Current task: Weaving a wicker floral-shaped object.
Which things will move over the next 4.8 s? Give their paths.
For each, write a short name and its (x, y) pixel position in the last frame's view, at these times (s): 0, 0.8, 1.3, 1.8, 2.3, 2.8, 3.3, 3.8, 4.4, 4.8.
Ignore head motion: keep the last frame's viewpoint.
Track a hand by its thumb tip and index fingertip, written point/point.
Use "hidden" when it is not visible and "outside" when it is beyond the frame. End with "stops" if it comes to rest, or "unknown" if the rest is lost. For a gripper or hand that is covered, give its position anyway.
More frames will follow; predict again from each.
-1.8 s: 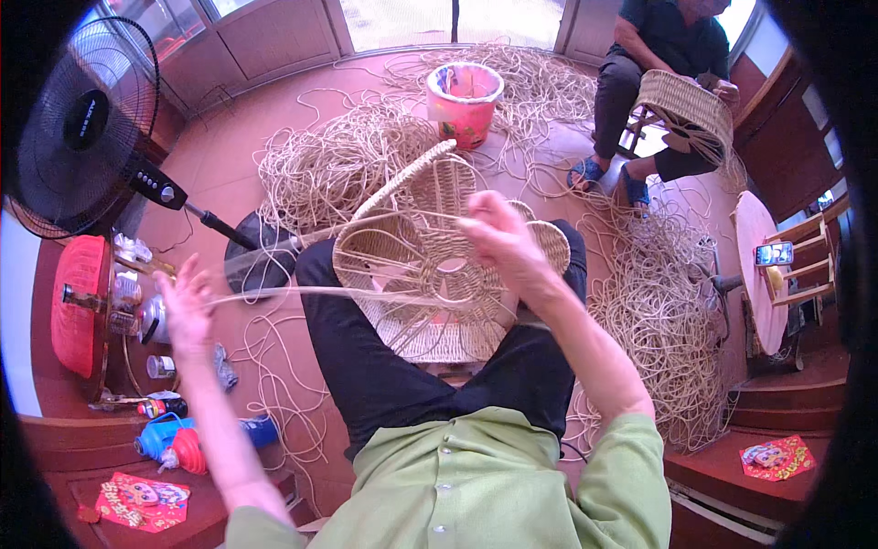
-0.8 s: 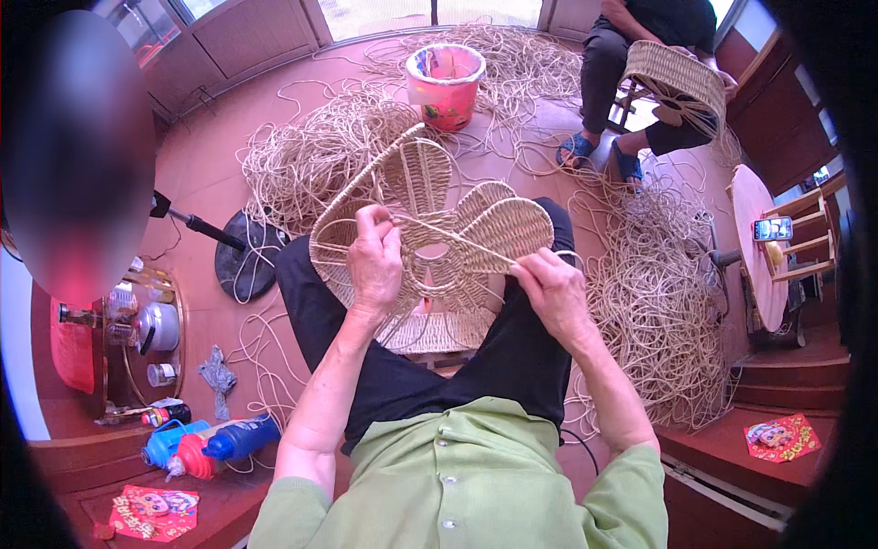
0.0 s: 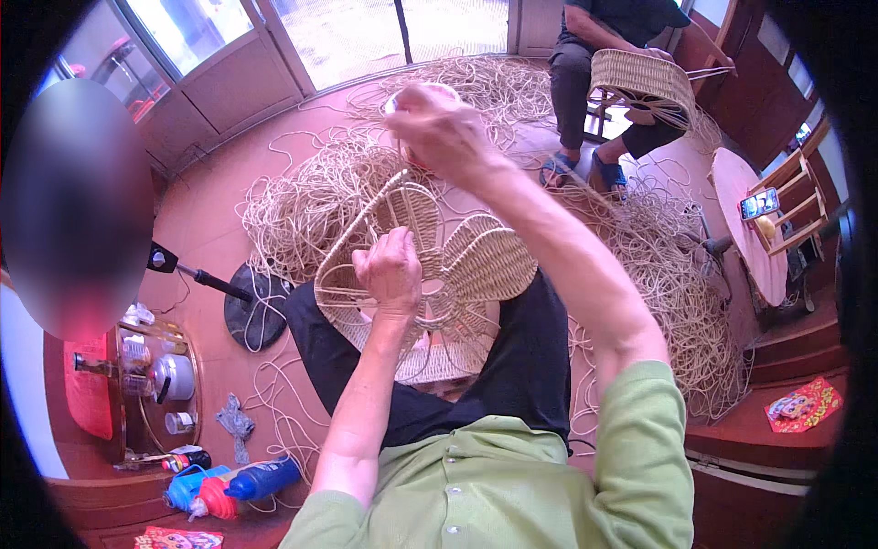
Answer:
long wicker strand: (412, 178) (456, 216) (577, 258) (417, 213) (449, 249) (587, 272) (404, 194) (411, 221) (422, 247) (528, 246)
left hand: (403, 238)/(402, 235) (412, 253)/(401, 238) (428, 242)/(418, 243) (437, 232)/(412, 232) (433, 242)/(423, 244) (444, 239)/(431, 241) (435, 234)/(405, 225) (443, 235)/(390, 212) stops
right hand: (394, 133)/(397, 127) (534, 206)/(534, 206) (719, 199)/(728, 195) (406, 212)/(417, 234) (508, 214)/(500, 240) (749, 238)/(760, 242) (413, 212)/(422, 229) (410, 228)/(428, 230) (418, 247)/(429, 244) (433, 231)/(438, 228)

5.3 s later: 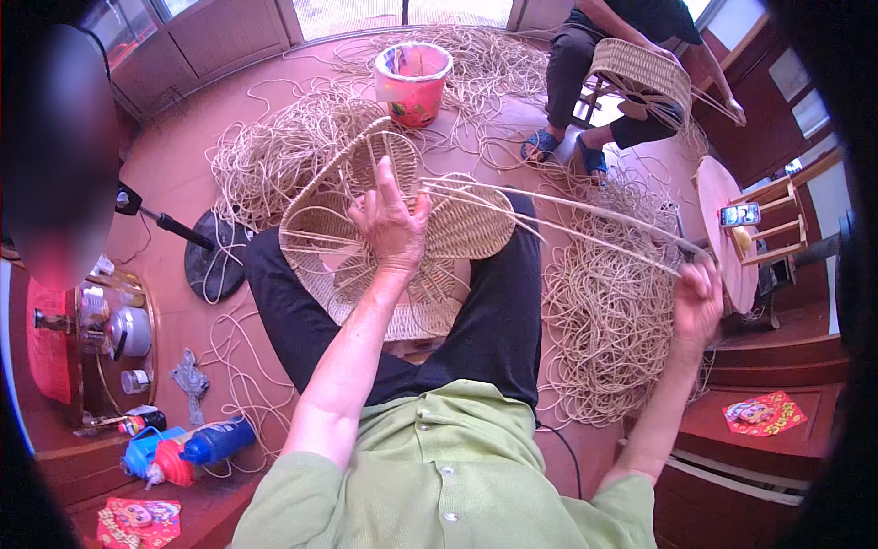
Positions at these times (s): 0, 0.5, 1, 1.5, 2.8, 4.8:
long wicker strand: (562, 226) (523, 260) (523, 213) (394, 198) (349, 212) (367, 234)
left hand: (423, 195)/(379, 157) (386, 194)/(356, 155) (378, 187)/(353, 141) (291, 227)/(281, 193) (318, 225)/(310, 224) (331, 208)/(332, 178)
right hand: (716, 270)/(712, 278) (604, 181)/(604, 158) (398, 206)/(400, 198) (490, 168)/(486, 156) (401, 211)/(393, 195) (412, 159)/(408, 145)

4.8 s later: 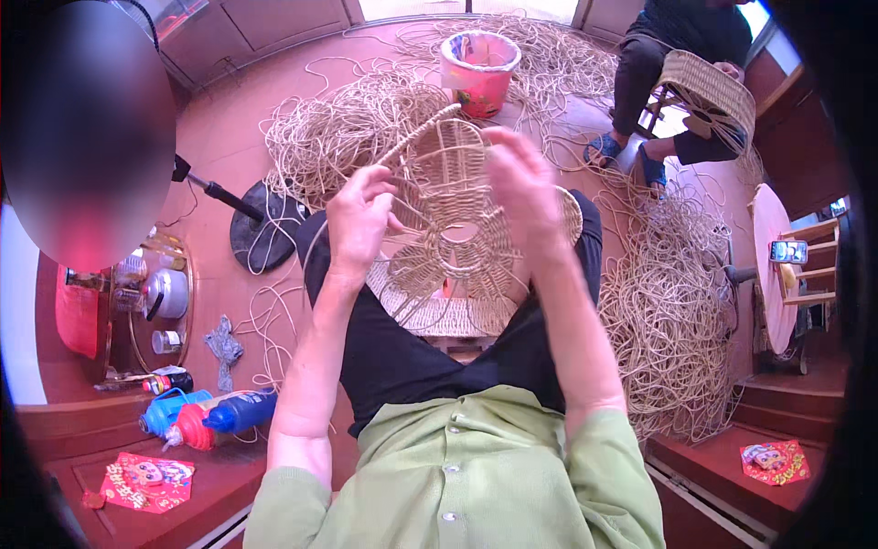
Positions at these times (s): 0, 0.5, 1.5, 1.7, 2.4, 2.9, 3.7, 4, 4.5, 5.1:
flower-shaped wicker basket: (454, 232) (449, 233) (457, 234) (449, 235) (458, 231) (433, 234) (457, 232) (464, 227) (444, 230) (458, 229)
long wicker strand: (425, 226) (599, 208) (552, 205) (485, 235) (598, 208) (477, 139) (497, 199) (614, 185) (587, 225) (467, 155)
left hand: (388, 195)/(391, 164) (436, 203)/(429, 191) (420, 183)/(409, 161) (387, 176)/(396, 171) (298, 229)/(297, 209) (426, 169)/(423, 168) (464, 206)/(451, 172) (481, 194)/(478, 176) (458, 194)/(455, 182) (490, 182)/(476, 176)
right hand: (479, 153)/(475, 138) (815, 240)/(813, 223) (414, 179)/(413, 156) (412, 183)/(416, 154) (759, 225)/(753, 219) (601, 41)/(606, 13) (576, 145)/(576, 132) (743, 186)/(763, 190) (681, 192)/(695, 183) (482, 153)/(496, 169)

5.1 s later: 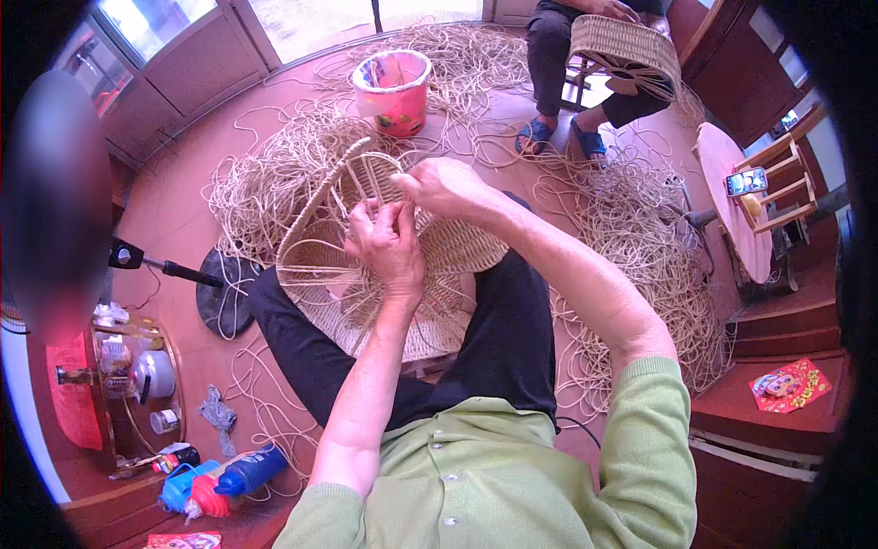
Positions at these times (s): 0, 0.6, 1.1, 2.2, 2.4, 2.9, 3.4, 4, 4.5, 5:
long wicker strand: (384, 185) (437, 232) (523, 185) (597, 247) (513, 342) (406, 246) (297, 262) (326, 225) (335, 208) (438, 209)
left hand: (412, 205)/(398, 203) (417, 211)/(409, 206) (412, 209)/(395, 215) (406, 195)/(395, 192) (370, 193)/(368, 190) (358, 211)/(327, 193) (199, 300)/(210, 302) (319, 234)/(318, 223) (350, 220)/(335, 201) (358, 233)/(347, 214)
right hand: (397, 180)/(417, 190) (499, 223)/(487, 259) (646, 115)/(639, 107) (832, 272)/(828, 260) (645, 220)/(635, 214) (407, 242)/(392, 211) (364, 228)/(361, 224) (341, 226)/(354, 222) (348, 204)/(350, 195) (573, 177)/(562, 164)

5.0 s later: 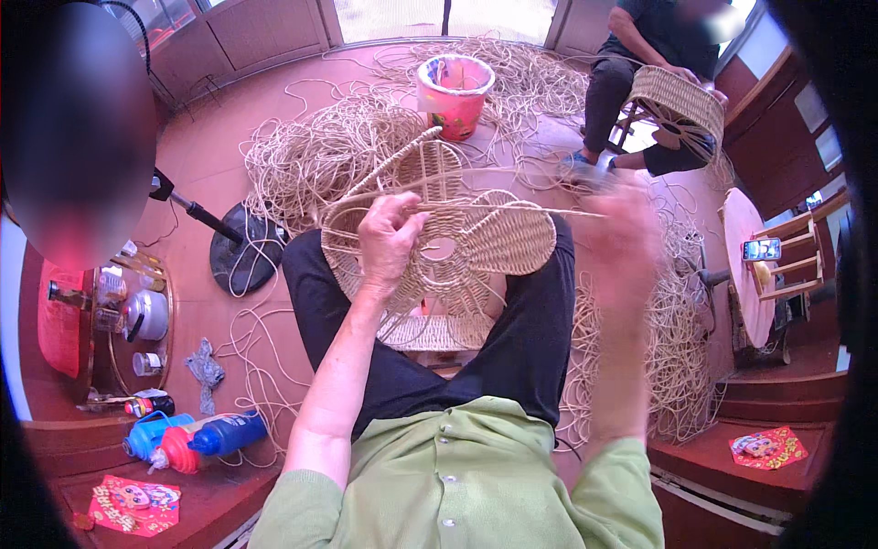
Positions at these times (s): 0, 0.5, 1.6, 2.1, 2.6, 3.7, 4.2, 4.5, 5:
long wicker strand: (508, 209) (572, 235) (407, 273) (404, 179) (530, 86) (511, 138) (554, 188) (543, 239) (568, 206)
left hand: (415, 215)/(409, 194) (401, 207)/(403, 207) (401, 214)/(401, 192) (204, 210)/(215, 197) (433, 187)/(430, 184) (376, 231)/(373, 207) (403, 226)/(406, 204) (406, 177)/(409, 161) (416, 181)/(421, 162)
right hand: (637, 209)/(629, 196) (704, 256)/(699, 240) (402, 188)/(404, 177) (564, 173)/(564, 181) (654, 47)/(651, 25) (482, 186)/(489, 169) (661, 178)/(667, 179) (623, 177)/(612, 197) (714, 196)/(708, 206)

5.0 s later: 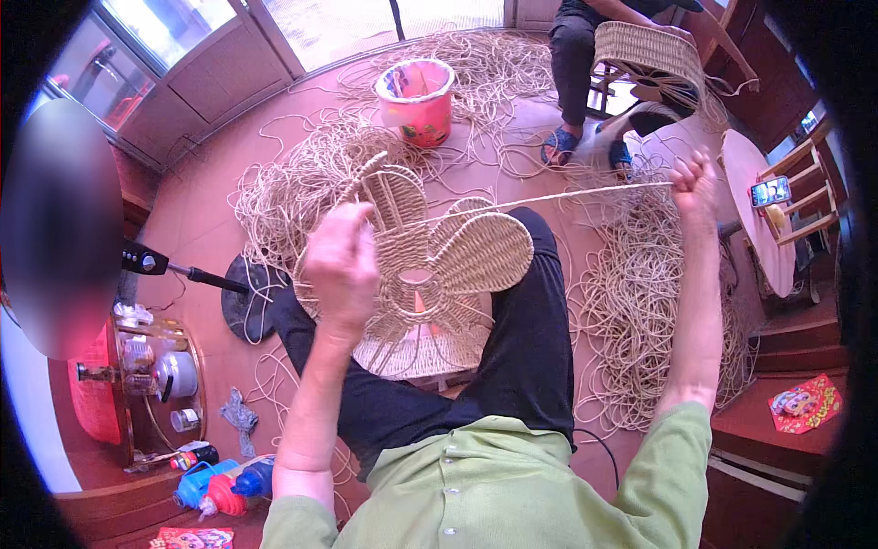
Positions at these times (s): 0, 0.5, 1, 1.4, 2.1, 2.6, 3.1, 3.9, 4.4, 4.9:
flower-shaped wicker basket: (413, 276) (415, 271) (414, 274) (413, 271) (422, 271) (416, 274) (417, 274) (411, 276) (394, 281) (406, 277)
long wicker strand: (549, 196) (456, 200) (400, 216) (515, 211) (396, 178) (494, 157) (531, 301) (432, 248) (254, 302) (367, 232)
left hand: (365, 224)/(365, 204) (426, 222)/(419, 223) (438, 212)/(403, 213) (432, 227)/(422, 223) (440, 207)/(408, 209) (444, 213)/(429, 212) (398, 210)/(393, 203) (375, 221)/(332, 198) (140, 351)/(143, 345) (361, 227)/(357, 216)
right hand: (703, 149)/(699, 161) (485, 166)/(501, 172) (404, 208)/(426, 225) (632, 154)/(636, 181) (403, 198)/(414, 212) (551, 224)/(547, 270) (693, 286)/(684, 270) (425, 251)/(406, 224) (395, 236)/(394, 229) (375, 235)/(379, 229)

